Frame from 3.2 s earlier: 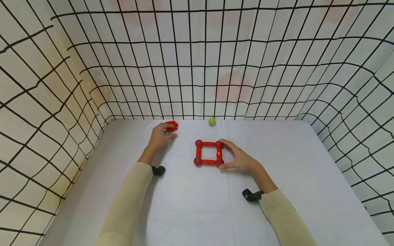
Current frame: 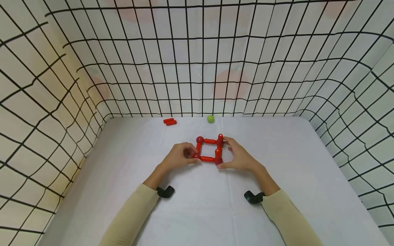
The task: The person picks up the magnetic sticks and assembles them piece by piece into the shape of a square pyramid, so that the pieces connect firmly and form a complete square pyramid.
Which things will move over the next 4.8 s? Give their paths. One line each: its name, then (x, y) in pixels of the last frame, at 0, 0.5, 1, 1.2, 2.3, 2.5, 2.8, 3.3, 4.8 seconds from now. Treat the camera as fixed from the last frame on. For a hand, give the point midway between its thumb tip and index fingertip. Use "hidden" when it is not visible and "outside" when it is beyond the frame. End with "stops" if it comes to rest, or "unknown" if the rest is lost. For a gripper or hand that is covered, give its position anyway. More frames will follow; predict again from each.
red magnetic stick: (217, 154) (218, 154) (218, 154) (218, 154) (218, 154) (218, 154) (218, 154) (218, 154) (220, 136)
red magnetic stick: (171, 123) (171, 123) (171, 123) (173, 125) (191, 142) (197, 147) (198, 150) (198, 151) (220, 152)
red magnetic stick: (220, 138) (220, 138) (220, 138) (220, 138) (220, 138) (220, 138) (220, 138) (220, 138) (201, 134)
left hand: (201, 157) (192, 138) (179, 126) (177, 126) (194, 140) (199, 144) (201, 148) (200, 147) (203, 158)

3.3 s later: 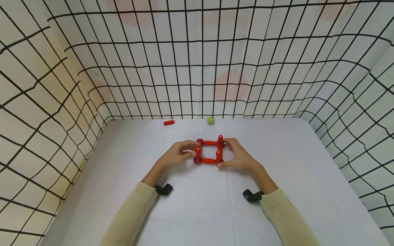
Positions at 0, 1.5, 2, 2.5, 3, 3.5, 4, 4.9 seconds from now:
red magnetic stick: (219, 155) (220, 137) stops
red magnetic stick: (198, 152) (220, 154) stops
red magnetic stick: (169, 123) (169, 123) (169, 123) (169, 123) (169, 123) (172, 131) (178, 133) (200, 152)
red magnetic stick: (220, 139) (201, 136) stops
left hand: (200, 149) (203, 160) (194, 144) (177, 125) (174, 125) (175, 131) (182, 135) (202, 151)

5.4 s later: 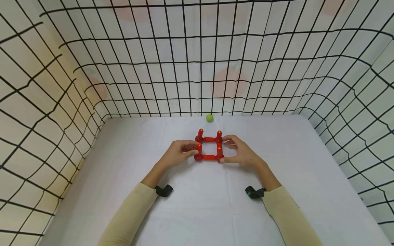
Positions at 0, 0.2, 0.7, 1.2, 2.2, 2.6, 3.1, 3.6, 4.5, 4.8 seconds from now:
left hand: (202, 150) (202, 149) (205, 147) (207, 147) (205, 139) (207, 141) (208, 143) (207, 141) (211, 117) (213, 119)
right hand: (223, 150) (223, 152) (218, 149) (216, 148) (220, 140) (218, 142) (218, 143) (218, 145) (220, 149) (220, 149)

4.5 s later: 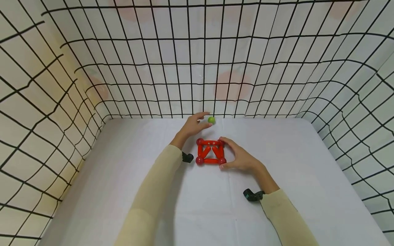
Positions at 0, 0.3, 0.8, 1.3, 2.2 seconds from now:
green magnetic ball: (211, 120) (212, 120) (211, 122) (206, 125) (210, 139)
left hand: (213, 119) (215, 121) (212, 122) (210, 125) (213, 139)

